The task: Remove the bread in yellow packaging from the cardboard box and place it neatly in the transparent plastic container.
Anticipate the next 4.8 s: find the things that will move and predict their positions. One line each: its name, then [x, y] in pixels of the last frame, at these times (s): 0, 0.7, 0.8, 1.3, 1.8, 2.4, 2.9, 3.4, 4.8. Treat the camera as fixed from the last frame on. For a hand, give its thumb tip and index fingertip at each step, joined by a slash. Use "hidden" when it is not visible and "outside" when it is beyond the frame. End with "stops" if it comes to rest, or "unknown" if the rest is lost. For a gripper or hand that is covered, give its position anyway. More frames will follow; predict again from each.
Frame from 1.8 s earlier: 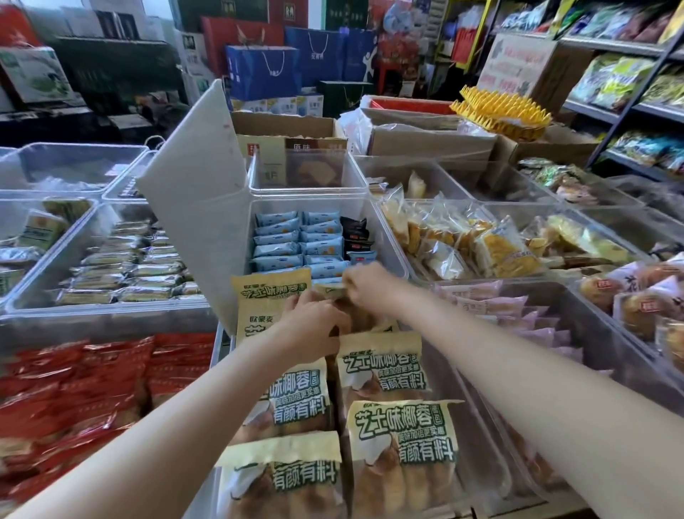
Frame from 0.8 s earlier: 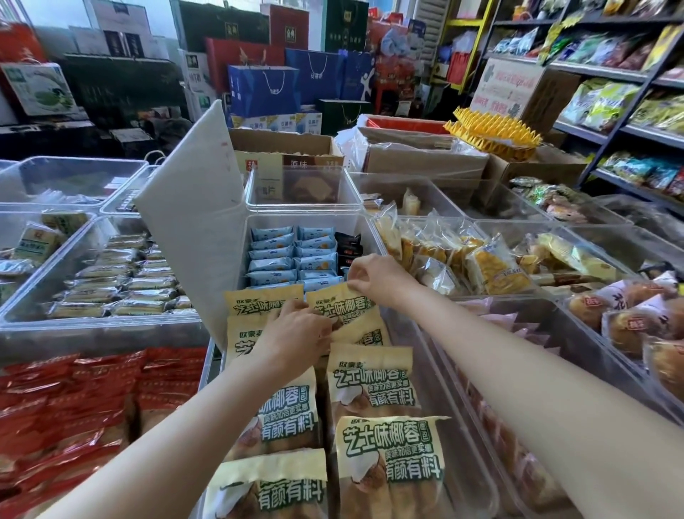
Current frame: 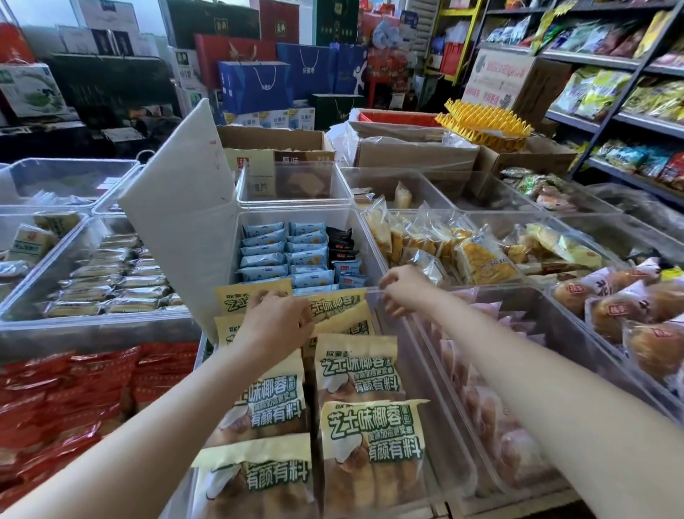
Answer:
yellow bread packet: [359, 373] [359, 373] [359, 373] [359, 373] [352, 375] [359, 388] [350, 371] [352, 369] [353, 375]
left hand: [313, 316]/[310, 317] [320, 301]/[322, 304] [320, 301]/[318, 301] [308, 297]/[315, 286] [332, 397]/[326, 339] [316, 387]/[328, 370] [326, 356]/[315, 343] [338, 398]/[320, 328] [322, 307]/[320, 309]
right hand: [390, 289]/[380, 288] [368, 336]/[361, 330] [361, 333]/[357, 327] [358, 323]/[362, 275] [378, 389]/[372, 347] [383, 397]/[378, 384] [371, 366]/[369, 352] [371, 345]/[370, 352] [373, 326]/[369, 320]

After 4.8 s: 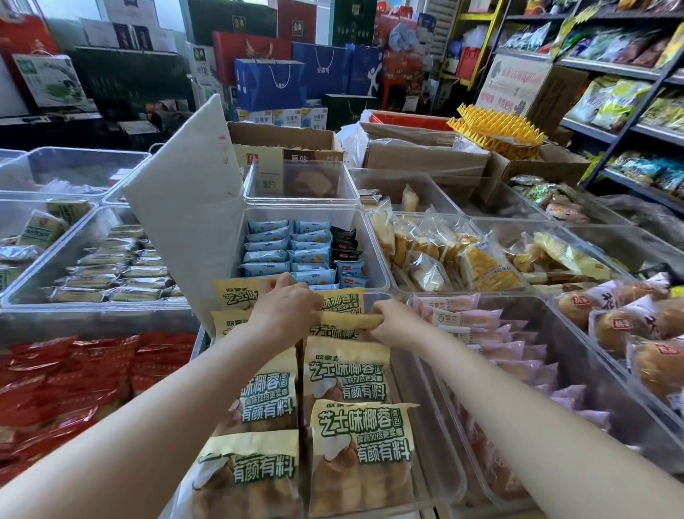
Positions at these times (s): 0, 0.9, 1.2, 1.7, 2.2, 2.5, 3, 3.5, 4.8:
left hand: [319, 305]/[317, 307] [299, 291]/[304, 290] [312, 321]/[314, 303] [325, 326]/[330, 309] [315, 379]/[318, 350] [320, 388]/[314, 334] [315, 384]/[315, 326] [314, 343]/[307, 343] [333, 377]/[321, 310]
right hand: [370, 327]/[366, 321] [363, 310]/[364, 304] [353, 312]/[353, 313] [374, 323]/[388, 321] [374, 378]/[369, 363] [377, 352]/[376, 359] [356, 338]/[360, 340] [366, 367]/[367, 353] [373, 351]/[368, 354]

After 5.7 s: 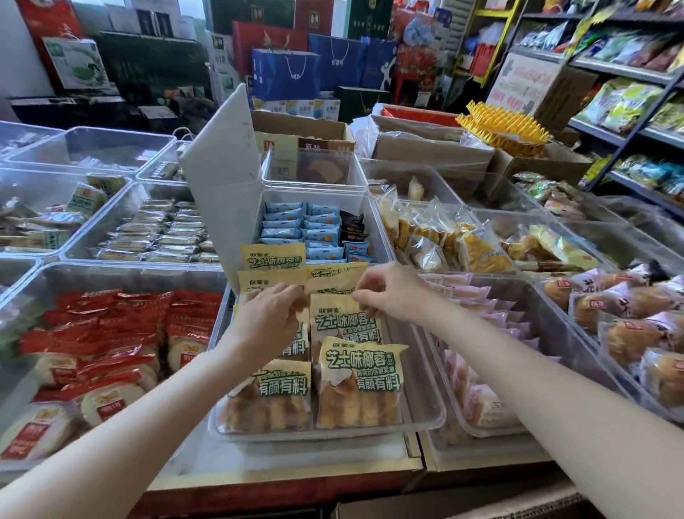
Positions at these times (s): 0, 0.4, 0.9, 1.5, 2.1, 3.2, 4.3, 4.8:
yellow bread packet: [360, 382] [359, 391] [353, 396] [356, 391] [355, 384] stops
yellow bread packet: [280, 340] [280, 340] [280, 340] [280, 340] [280, 340] [249, 333] [268, 344] [269, 346]
left hand: [295, 308]/[311, 296] [299, 417]/[307, 360] [328, 420]/[321, 345] [339, 392]/[321, 375] [229, 412]/[245, 365] [237, 356]/[234, 354] [251, 367]/[260, 316] [253, 359]/[267, 316]
right hand: [348, 296]/[352, 299] [345, 404]/[341, 365] [341, 413]/[331, 360] [360, 363]/[372, 377] [277, 406]/[269, 369] [265, 347]/[274, 345] [298, 355]/[298, 337] [298, 345]/[301, 341]

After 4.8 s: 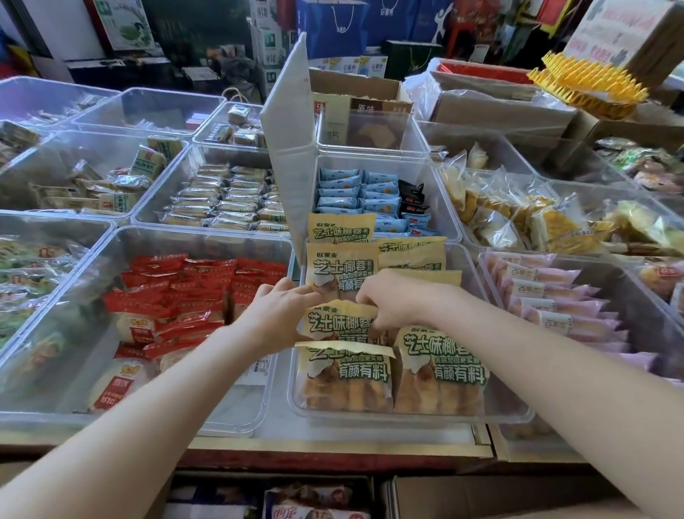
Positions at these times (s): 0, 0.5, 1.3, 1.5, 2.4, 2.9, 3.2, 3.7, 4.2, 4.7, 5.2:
yellow bread packet: [342, 268] [342, 268] [338, 284] [330, 276] [342, 283] [345, 281] [348, 281] [343, 279] [345, 275] [345, 283] [345, 283]
yellow bread packet: [341, 228] [341, 228] [341, 228] [341, 228] [339, 241] [337, 241] [336, 247] [339, 236] [339, 236] [350, 237] [343, 238]
left hand: [324, 334]/[336, 289] [291, 279]/[297, 266] [323, 297]/[304, 291] [317, 294]/[313, 255] [330, 292]/[331, 256] [335, 279]/[334, 259] [335, 290]/[337, 264] [322, 269]/[326, 261] [310, 288]/[320, 266] [333, 236]/[337, 227] [324, 253]/[329, 260]
right hand: [371, 323]/[377, 319] [355, 320]/[372, 302] [355, 292]/[355, 287] [342, 282]/[334, 266] [342, 236]/[344, 212] [343, 229]/[353, 241] [345, 231]/[351, 247] [343, 185]/[346, 196] [352, 251]/[363, 262] [373, 221]/[372, 229] [378, 239]/[369, 235]

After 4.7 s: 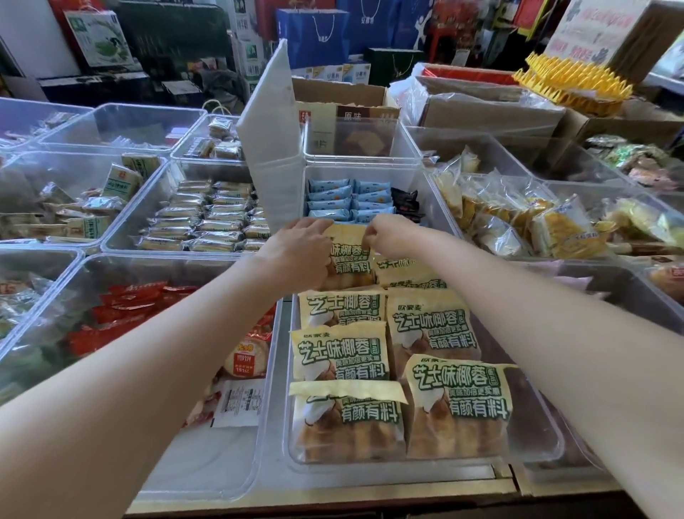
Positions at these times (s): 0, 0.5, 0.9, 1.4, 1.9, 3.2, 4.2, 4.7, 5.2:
yellow bread packet: [432, 326] [432, 326] [432, 326] [439, 332] [433, 344] [442, 339] [446, 329] [435, 332] [435, 332]
yellow bread packet: [415, 280] [415, 280] [415, 280] [415, 280] [415, 280] [419, 290] [439, 280] [410, 283] [421, 288]
left hand: [326, 256]/[330, 246] [317, 275]/[323, 282] [365, 300]/[353, 293] [394, 302]/[403, 309] [410, 356]/[412, 305] [417, 330]/[423, 320] [417, 278]/[415, 271] [371, 291]/[380, 276] [330, 304]/[325, 289]
right hand: [369, 237]/[368, 245] [375, 255]/[365, 251] [378, 222]/[383, 227] [396, 321]/[402, 293] [427, 360]/[422, 334] [431, 291]/[432, 293] [460, 350]/[450, 329] [402, 280]/[400, 263] [362, 258]/[339, 225]

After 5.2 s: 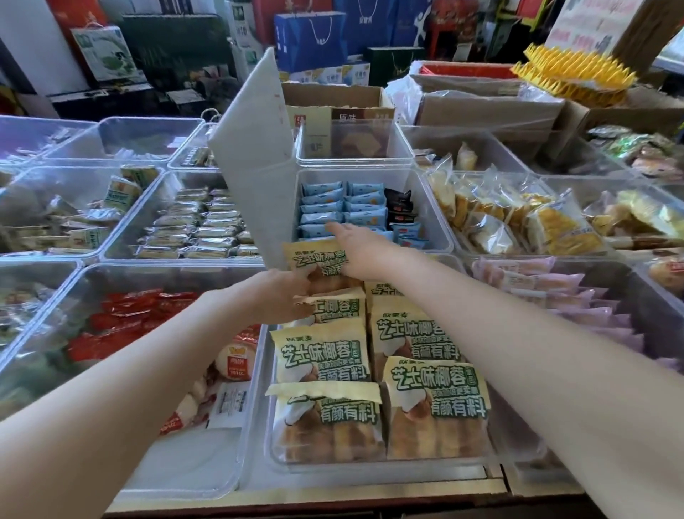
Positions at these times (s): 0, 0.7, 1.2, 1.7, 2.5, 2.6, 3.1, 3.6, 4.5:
yellow bread packet: [322, 352] [322, 352] [322, 352] [322, 352] [320, 360] [317, 361] [324, 348] [325, 356] [340, 358]
yellow bread packet: [333, 306] [329, 303] [329, 303] [314, 307] [318, 311] stops
left hand: [315, 307]/[313, 293] [322, 297]/[316, 270] [313, 295]/[307, 258] [279, 311]/[287, 275] [302, 441]/[309, 382] [300, 432]/[306, 375] [310, 446]/[313, 363] [288, 362]/[290, 340] [339, 335]/[329, 350]
right hand: [348, 261]/[326, 229] [336, 232]/[336, 226] [343, 251]/[357, 268] [323, 305]/[319, 281] [344, 355]/[329, 338] [335, 353]/[333, 358] [350, 441]/[337, 383] [296, 347]/[319, 332] [411, 362]/[380, 315]

